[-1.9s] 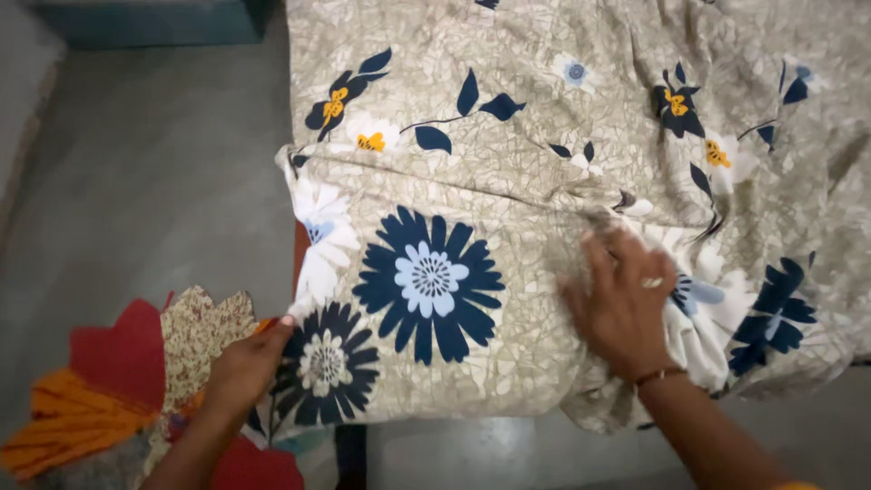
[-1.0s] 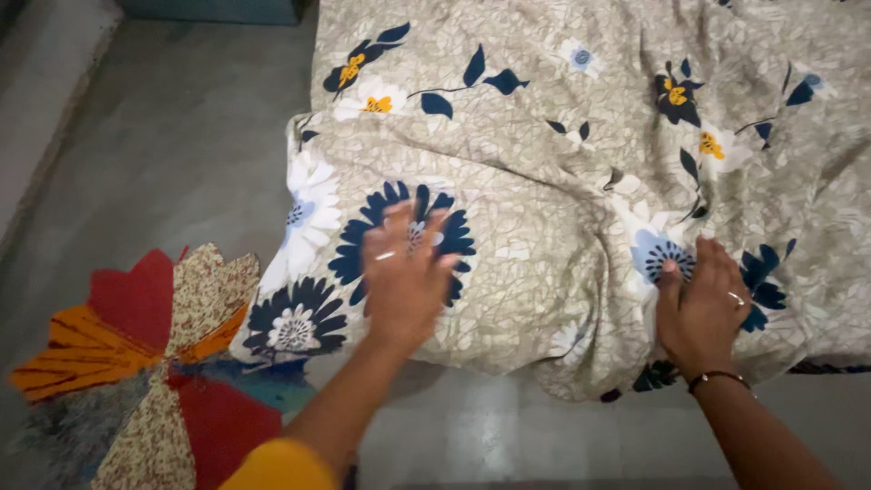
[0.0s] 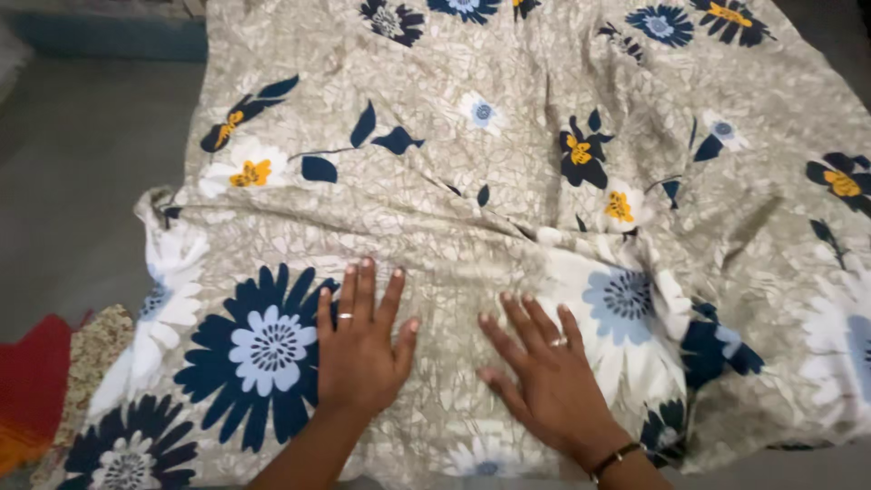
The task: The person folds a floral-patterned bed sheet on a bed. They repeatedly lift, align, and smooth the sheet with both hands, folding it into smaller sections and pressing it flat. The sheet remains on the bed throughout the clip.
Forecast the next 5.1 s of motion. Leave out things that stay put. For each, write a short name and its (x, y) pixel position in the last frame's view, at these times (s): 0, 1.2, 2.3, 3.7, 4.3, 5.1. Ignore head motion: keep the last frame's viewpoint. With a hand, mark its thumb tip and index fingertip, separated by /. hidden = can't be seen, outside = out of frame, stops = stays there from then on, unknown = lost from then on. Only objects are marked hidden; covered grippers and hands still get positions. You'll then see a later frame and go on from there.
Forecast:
beige floral bed sheet: (497, 225) (513, 196) (492, 117) (459, 100) (438, 92) (434, 93)
left hand: (410, 322)/(394, 269) (409, 328)/(396, 275) (422, 128)/(422, 121) (225, 133)/(188, 125) (172, 106)/(186, 115) (189, 156)/(183, 179)
right hand: (485, 368)/(487, 313) (505, 325)/(533, 280) (532, 170)/(540, 168) (400, 102)/(412, 69) (396, 59)/(399, 61) (333, 121)/(337, 103)

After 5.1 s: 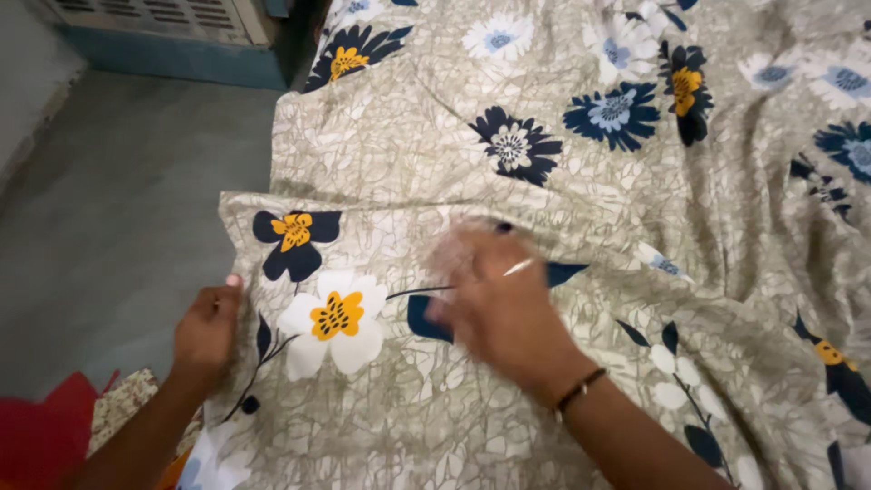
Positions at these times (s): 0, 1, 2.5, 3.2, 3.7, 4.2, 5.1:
beige floral bed sheet: (558, 245) (539, 345) outside outside (774, 489) (809, 458) (770, 368)
left hand: (235, 282)/(224, 298) outside outside outside outside outside (805, 454)/(776, 420)
right hand: (435, 311)/(440, 277) (416, 469)/(437, 383) outside outside outside outside outside

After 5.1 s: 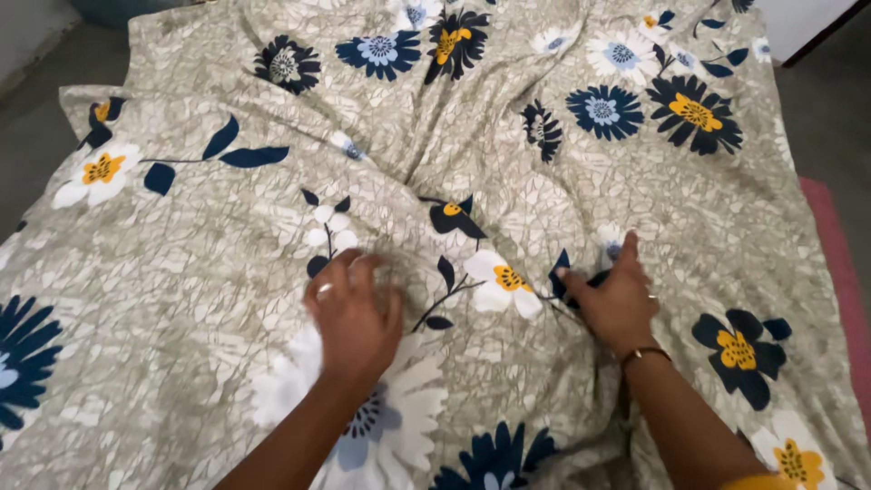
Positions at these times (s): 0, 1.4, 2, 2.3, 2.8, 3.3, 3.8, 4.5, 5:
beige floral bed sheet: (429, 245) (424, 169) (418, 161) (414, 148) (409, 142) (404, 159) (423, 198) (490, 297) (516, 323)
left hand: (395, 286)/(379, 259) (340, 188)/(338, 163) (346, 128)/(340, 120) (354, 112)/(352, 81) (343, 189)/(347, 170) (398, 260)/(394, 214) (418, 309)/(408, 261) (453, 375)/(440, 327) (454, 358)/(432, 319)
right hand: (563, 277)/(640, 236) (472, 185)/(479, 162) (468, 164)/(472, 166) (463, 138)/(470, 115) (381, 227)/(380, 195) (404, 234)/(407, 191) (467, 328)/(467, 293) (560, 395)/(568, 344) (556, 417)/(539, 370)

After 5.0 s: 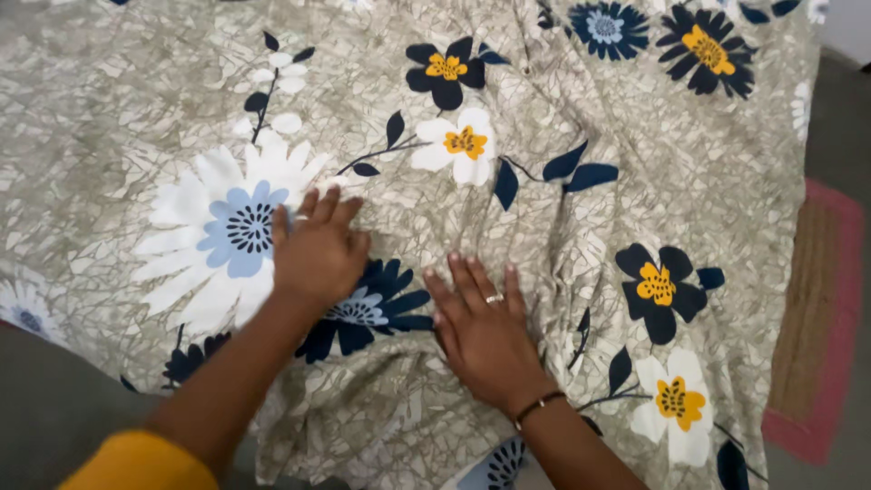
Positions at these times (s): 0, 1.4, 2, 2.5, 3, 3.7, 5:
beige floral bed sheet: (435, 211) (527, 244) (515, 223) (527, 256) (491, 207) (455, 191) (532, 216)
left hand: (366, 232)/(357, 194) (449, 442)/(393, 419) outside/(383, 479) outside/(389, 473) outside outside/(386, 482) outside
right hand: (447, 304)/(447, 262) (572, 461)/(568, 445) (598, 347)/(589, 334) (550, 436)/(528, 383) (560, 363)/(550, 354) (491, 307)/(482, 288) (592, 321)/(589, 301)

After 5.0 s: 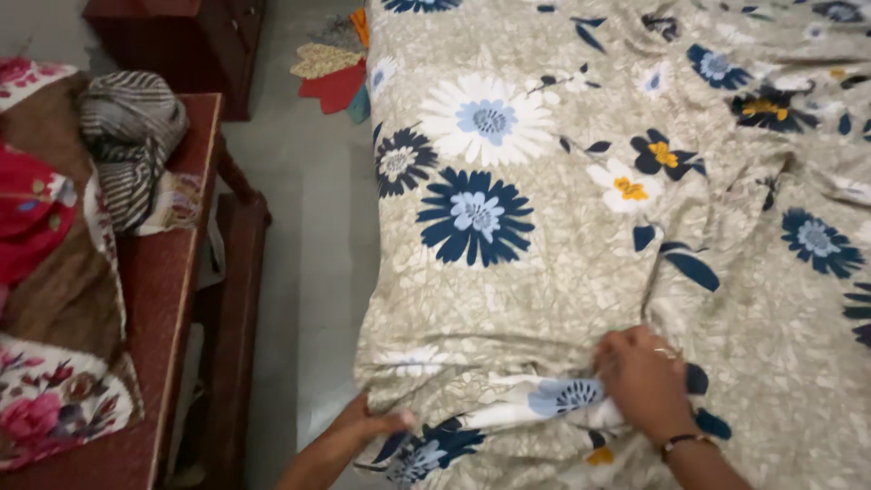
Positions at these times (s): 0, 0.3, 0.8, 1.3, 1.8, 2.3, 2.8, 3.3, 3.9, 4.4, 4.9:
beige floral bed sheet: (626, 238) (628, 274) (651, 333) (658, 323) (664, 317) (647, 292) (653, 290) (640, 320) (656, 342) (696, 348) (771, 362)
left hand: (404, 410)/(394, 394) (387, 410)/(396, 414) outside (398, 473)/(344, 447) (377, 430)/(355, 423) outside/(372, 487) outside outside outside outside outside
right hand: (591, 355)/(603, 350) (586, 417)/(602, 369) outside (643, 447)/(673, 391) (729, 429)/(746, 426) (672, 383)/(671, 364) outside/(628, 469) outside outside (749, 481)/(751, 425) outside/(739, 438)

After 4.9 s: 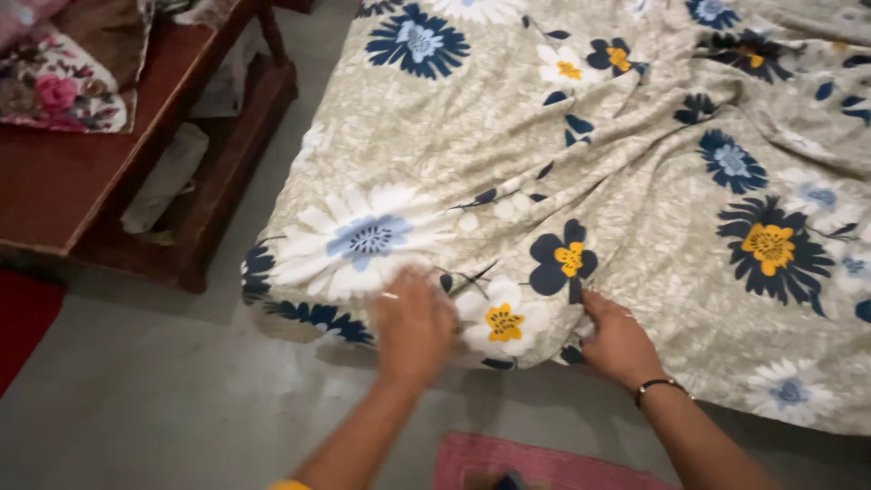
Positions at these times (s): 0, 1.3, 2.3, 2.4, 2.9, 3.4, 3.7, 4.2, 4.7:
beige floral bed sheet: (599, 191) (669, 231) (656, 198) (648, 201) (667, 180) (653, 148) (628, 133) (638, 134) (699, 181)
left hand: (444, 299)/(423, 264) (716, 379)/(681, 344) (687, 346)/(681, 334) (707, 360)/(697, 348) (634, 220)/(611, 186) (633, 158)/(610, 135) (593, 153)/(571, 128) (580, 153)/(560, 131) (807, 266)/(781, 228)
right hand: (591, 341)/(581, 297) (721, 313)/(743, 309) (739, 307)/(745, 308) (763, 317)/(763, 317) (697, 271)/(687, 236) (634, 223)/(632, 197) (769, 203)/(792, 190) (727, 223)/(737, 193) (835, 299)/(859, 305)

